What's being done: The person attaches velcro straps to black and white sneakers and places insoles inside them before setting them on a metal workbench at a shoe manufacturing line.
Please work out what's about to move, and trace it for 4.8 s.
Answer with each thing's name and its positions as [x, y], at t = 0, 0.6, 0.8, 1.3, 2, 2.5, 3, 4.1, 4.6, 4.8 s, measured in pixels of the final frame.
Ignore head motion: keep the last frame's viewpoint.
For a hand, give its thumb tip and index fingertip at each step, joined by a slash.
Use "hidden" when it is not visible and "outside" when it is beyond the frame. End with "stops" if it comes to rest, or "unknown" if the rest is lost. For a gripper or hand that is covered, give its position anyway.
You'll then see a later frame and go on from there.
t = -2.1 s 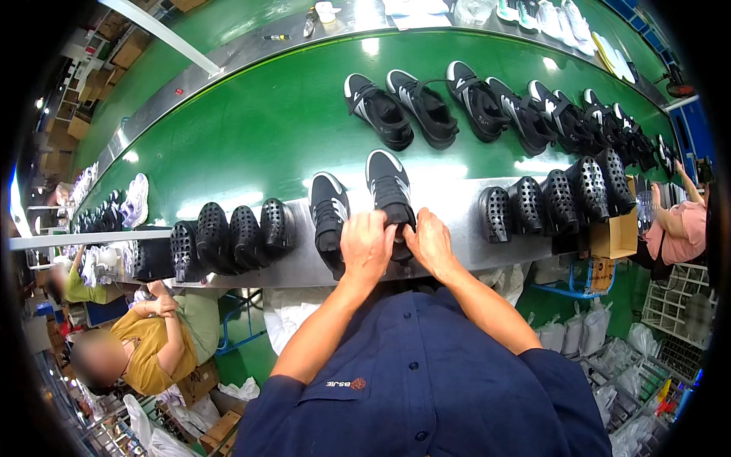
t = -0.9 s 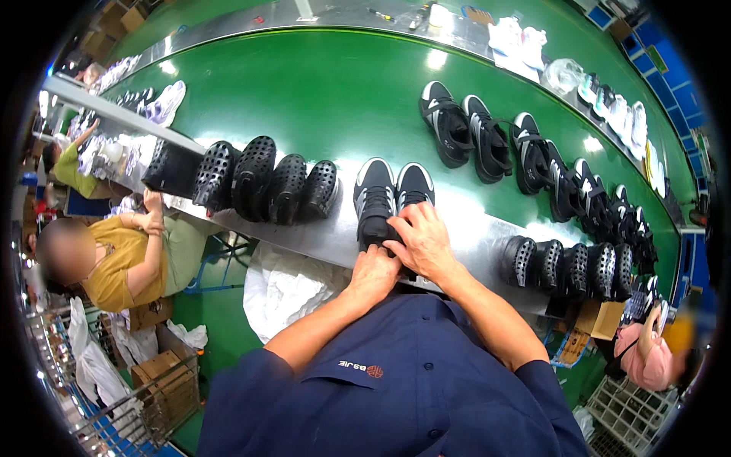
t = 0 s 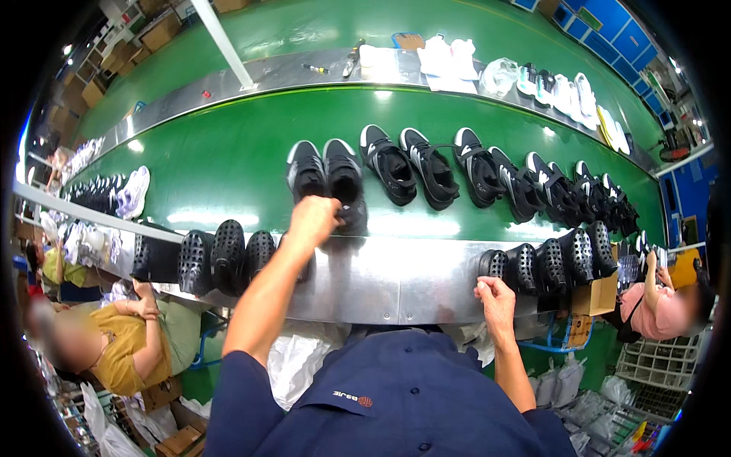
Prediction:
black and white sneaker: [306, 177] [262, 176] stops
black and white sneaker: [344, 181] [293, 182] stops
black and white sneaker: [388, 165] [376, 155] [380, 170] [372, 217] [367, 240] stops
black and white sneaker: [429, 168] [420, 166] [416, 164] [410, 226] [417, 239] [416, 263] [410, 253] [412, 249] [411, 250] [406, 257]
black perforated shoe insert: [578, 255] [578, 255] [578, 255] [580, 256] [441, 292] [430, 284] hidden hidden hidden hidden
left hand: [340, 222]/[333, 213] [403, 195]/[412, 174] [421, 196]/[427, 178] [396, 273]/[393, 257] [412, 263]/[422, 244] [429, 251]/[417, 254] [437, 249]/[430, 245] [406, 273]/[405, 267] [415, 284]/[417, 280] [373, 282]/[358, 268]
right hand: [481, 284]/[478, 281] [474, 316]/[472, 314] [501, 330]/[498, 328] [573, 279]/[598, 275] [458, 295]/[459, 310] [436, 280]/[453, 296] [409, 275]/[419, 273] [415, 282]/[425, 276] [415, 284]/[426, 271] [418, 281]/[427, 269]

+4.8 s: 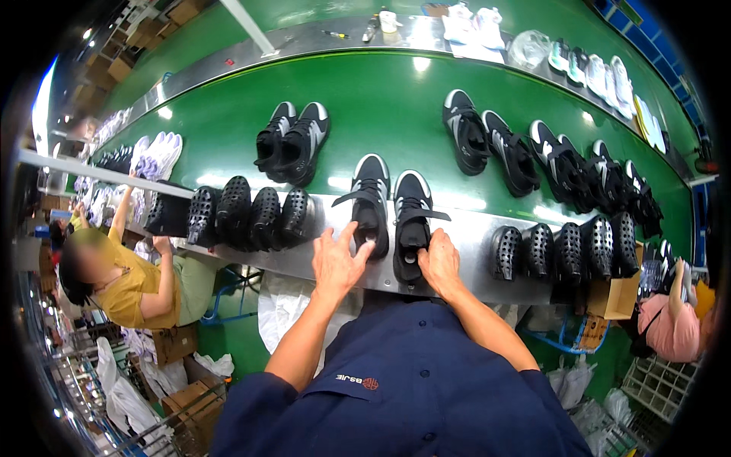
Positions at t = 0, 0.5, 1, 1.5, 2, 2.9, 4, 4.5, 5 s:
black and white sneaker: [369, 205] [385, 220] [385, 220] [386, 211] [394, 208] [384, 214] [363, 225] [326, 145] [315, 147]
black and white sneaker: [412, 223] [432, 222] [432, 222] [432, 222] [432, 222] [432, 222] [401, 222] [370, 143] [352, 146]
black and white sneaker: [466, 131] [466, 131] [466, 131] [466, 131] [466, 131] [466, 131] [466, 131] [466, 131] [431, 152]
black and white sneaker: [511, 153] [511, 153] [511, 153] [511, 153] [511, 153] [511, 153] [511, 153] [511, 153] [465, 150]
black perforated shoe insert: [234, 208] [234, 208] [226, 208] [388, 268] [413, 275] hidden hidden hidden hidden
left hand: [373, 245]/[360, 229] [317, 247]/[313, 239] [226, 235]/[200, 231] [382, 239]/[380, 222] [389, 244]/[389, 228] [376, 231]/[374, 207] [405, 290]/[404, 266] [386, 183]/[386, 160] [484, 191]/[485, 167]
right hand: [425, 250]/[435, 239] [463, 251]/[481, 237] [390, 238]/[400, 223] [381, 281]/[409, 275] [416, 287]/[443, 290] [390, 243]/[398, 235] [418, 252]/[428, 237] [482, 282]/[486, 275] [491, 312]/[493, 306]

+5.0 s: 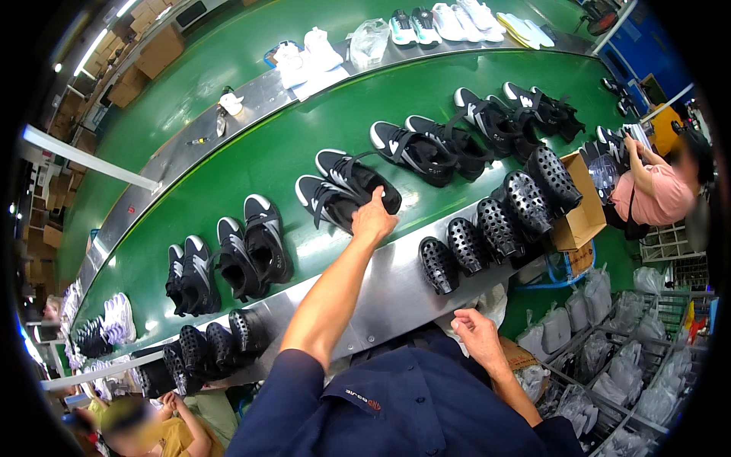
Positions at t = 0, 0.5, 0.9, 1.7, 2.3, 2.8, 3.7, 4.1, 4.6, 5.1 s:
black and white sneaker: [329, 202] [294, 263] [300, 299] [305, 299] [305, 299] [305, 299] [314, 298] [333, 289] [333, 289] [311, 263]
black and white sneaker: [358, 181] [337, 263] [334, 310] [332, 300] [338, 309] [350, 301] [335, 299] [322, 308] stops
black perforated shoe insert: [528, 203] [532, 205] [490, 233] [386, 343] [369, 309] hidden hidden hidden hidden hidden
black perforated shoe insert: hidden hidden hidden [197, 353] [197, 353] [197, 353] [197, 353] [200, 357] [204, 357] [312, 359]
left hand: [389, 215]/[378, 190] [344, 313]/[332, 305] [343, 330]/[326, 302] [348, 326]/[349, 304] [350, 303]/[348, 293] [355, 297]/[356, 280] [334, 332]/[300, 320] [216, 386]/[199, 391] [226, 398]/[204, 404] [243, 372]/[236, 351]
right hand: [454, 323]/[455, 314] [533, 240]/[564, 220] [491, 273]/[514, 245] [402, 337]/[413, 349] [369, 322]/[388, 319] [380, 300]/[385, 285] [364, 298]/[378, 290] [380, 291]/[402, 299] [263, 334]/[266, 325] [298, 385]/[289, 364]

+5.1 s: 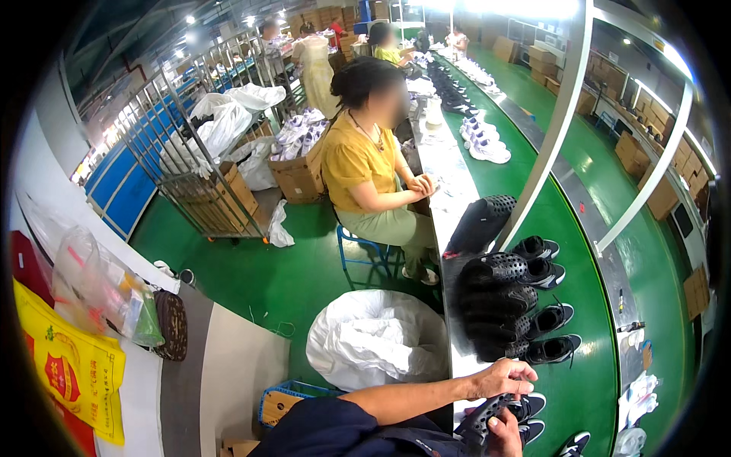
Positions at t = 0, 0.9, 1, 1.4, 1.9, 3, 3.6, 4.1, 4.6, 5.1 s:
black and white sneaker: [523, 407] [507, 406] [501, 407] [496, 405] [487, 407] [497, 404] [496, 403] [497, 402] [480, 403] [474, 416]
black perforated shoe insert: [485, 418] [488, 438] [487, 450] [479, 447] [488, 423] hidden hidden hidden hidden hidden
left hand: [529, 385]/[534, 373] [525, 407]/[519, 407] [514, 410]/[515, 402] [494, 415]/[507, 414] [506, 412]/[506, 404] [497, 414]/[512, 403] [496, 405]/[502, 403] [495, 412]/[505, 412] [462, 395]/[477, 378] [457, 396]/[487, 388]
right hand: [492, 420]/[491, 401] [489, 450]/outside outside [482, 456]/outside [483, 439]/[481, 448] [495, 425]/[505, 433] [491, 422]/[478, 429] [483, 418]/[472, 424] [478, 428]/[473, 429] [491, 431]/[489, 432]

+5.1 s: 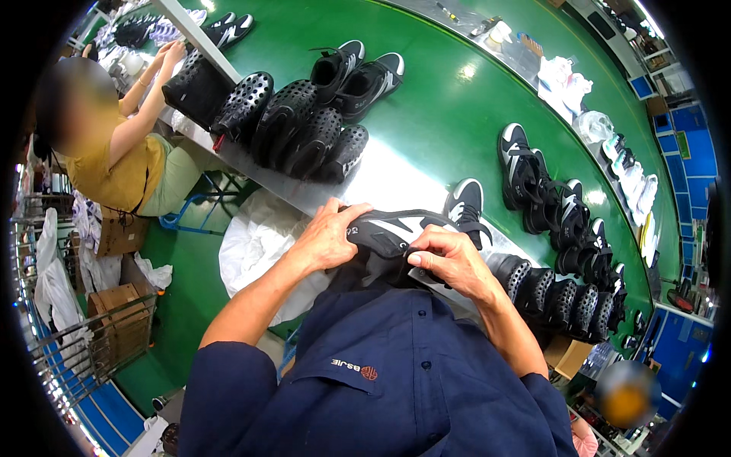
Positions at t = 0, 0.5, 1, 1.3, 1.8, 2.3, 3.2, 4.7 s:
black and white sneaker: [396, 235] [386, 249] [374, 255] [381, 229] [392, 190] stops
black and white sneaker: [464, 214] [464, 214] [464, 214] [464, 214] [464, 214] [464, 214] [454, 225] [452, 223]
left hand: [347, 248]/[367, 208] [343, 244]/[381, 213] [345, 251]/[381, 222] [347, 243]/[348, 216] [370, 213]/[370, 194] [366, 215]/[364, 201] [439, 246]/[418, 244] [429, 237]/[431, 229]
right hand: [409, 257]/[411, 256] [399, 248]/[399, 253] [375, 256]/[390, 257] [409, 219]/[419, 219] [392, 219]/[396, 213] [423, 237]/[434, 231] [421, 255]/[421, 261] [431, 257]/[447, 254]

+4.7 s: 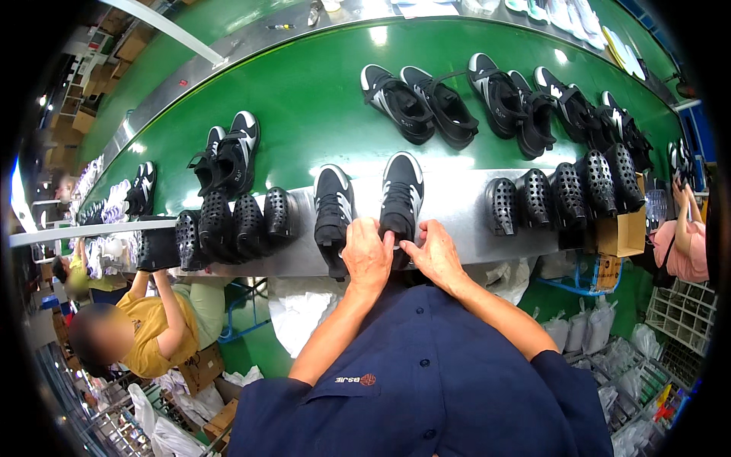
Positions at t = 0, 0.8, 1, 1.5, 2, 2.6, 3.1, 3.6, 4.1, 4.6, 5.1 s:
black and white sneaker: [333, 217] [333, 217] [332, 213] [341, 213] [284, 133] [267, 145] stops
black and white sneaker: [401, 202] [394, 202] [397, 205] [385, 202] [323, 132] [305, 136] stops
black and white sneaker: [397, 103] [397, 103] [397, 103] [397, 103] [397, 103] [372, 100] [356, 176] [345, 192] [345, 192] [345, 192] [354, 196]
black and white sneaker: [440, 106] [440, 106] [440, 106] [440, 106] [440, 106] [421, 102] [418, 183] [391, 186] [401, 190] [406, 194] [402, 196]
black perforated shoe insert: [597, 184] [597, 184] [597, 184] [597, 184] [597, 184] [597, 184] [601, 187] [453, 238] [428, 205] hidden hidden
left hand: [386, 232]/[378, 226] [380, 237]/[373, 229] [359, 263]/[353, 257] [384, 280]/[383, 243] [317, 177]/[309, 158] [434, 139]/[419, 129] [390, 230]/[380, 209] [397, 221]/[392, 207] [413, 195]/[411, 193] [415, 212]/[399, 173] [364, 231]/[347, 206]
right hand: [405, 244]/[423, 228] [410, 231]/[418, 225] [408, 231]/[417, 223] [399, 236]/[407, 219] [486, 229]/[488, 224] [523, 276]/[523, 272] [596, 211]/[620, 206] [473, 253]/[486, 259] [421, 221]/[438, 217] [435, 212]/[443, 202] [423, 210]/[434, 209]

